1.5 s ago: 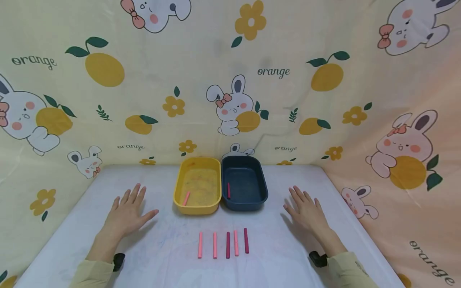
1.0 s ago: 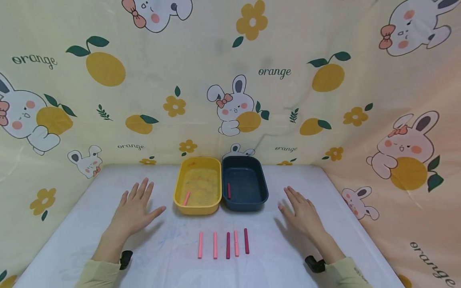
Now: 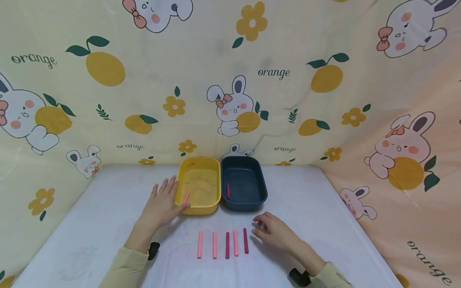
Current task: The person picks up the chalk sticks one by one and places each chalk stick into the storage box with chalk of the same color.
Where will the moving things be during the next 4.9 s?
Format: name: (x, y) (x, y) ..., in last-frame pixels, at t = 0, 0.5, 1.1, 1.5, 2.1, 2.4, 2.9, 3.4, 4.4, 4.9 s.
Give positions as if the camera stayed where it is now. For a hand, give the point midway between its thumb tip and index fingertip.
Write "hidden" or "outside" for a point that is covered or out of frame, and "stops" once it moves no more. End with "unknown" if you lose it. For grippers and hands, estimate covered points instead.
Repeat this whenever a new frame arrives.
dark red chalk stick: (246, 241) (246, 241) (246, 241) (246, 242) (246, 241) (246, 241) (246, 241) (249, 235) (246, 208) (246, 196)
right hand: (257, 227) (248, 231) (246, 235) (245, 236) (244, 234) (246, 234) (247, 234) (250, 227) (249, 201) (250, 188)

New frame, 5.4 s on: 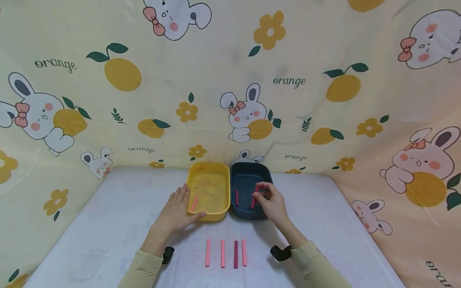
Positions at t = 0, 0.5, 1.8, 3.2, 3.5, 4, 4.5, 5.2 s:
dark red chalk stick: (254, 197) (252, 193) (244, 196) stops
right hand: (259, 189) (256, 185) (248, 188) (247, 190) (246, 191) (246, 191) (246, 188) (248, 187)

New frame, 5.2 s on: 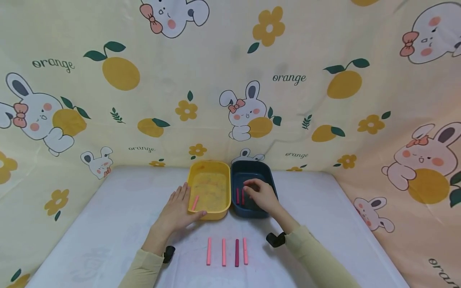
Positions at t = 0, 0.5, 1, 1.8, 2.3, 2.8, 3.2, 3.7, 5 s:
right hand: (248, 186) (248, 199) (244, 219) (244, 241) (245, 247) (244, 246) (244, 245) (244, 245) (245, 238)

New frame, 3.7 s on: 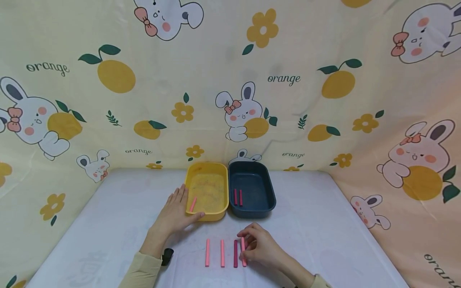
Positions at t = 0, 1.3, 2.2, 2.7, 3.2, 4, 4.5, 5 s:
pink chalk stick: (243, 251) (242, 249) (239, 229) (232, 219) (222, 209) (210, 199) (204, 202) (200, 205)
right hand: (242, 246) (243, 239) (242, 218) (236, 208) (228, 199) (215, 191) (208, 195) (203, 199)

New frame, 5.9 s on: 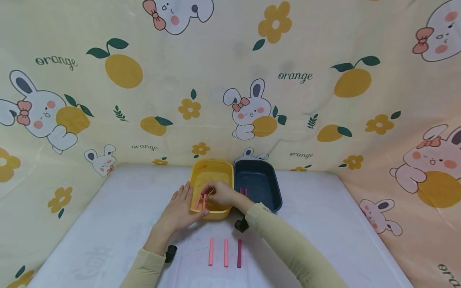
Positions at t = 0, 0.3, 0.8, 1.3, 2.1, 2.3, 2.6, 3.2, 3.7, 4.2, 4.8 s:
right hand: (208, 197) (209, 198) (208, 199) (207, 199) (207, 199) (206, 199) (206, 197) (212, 191) (220, 193) (231, 204) (245, 218)

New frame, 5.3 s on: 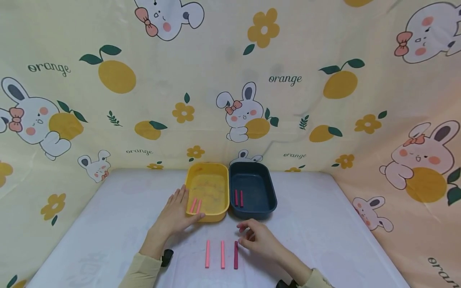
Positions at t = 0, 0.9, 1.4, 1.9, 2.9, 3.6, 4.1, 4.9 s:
dark red chalk stick: (236, 255) (236, 254) (235, 255) (233, 256) (233, 255) (239, 232) (246, 216) (249, 205)
right hand: (242, 234) (236, 251) (236, 251) (233, 250) (232, 249) (241, 225) (249, 209) (254, 196)

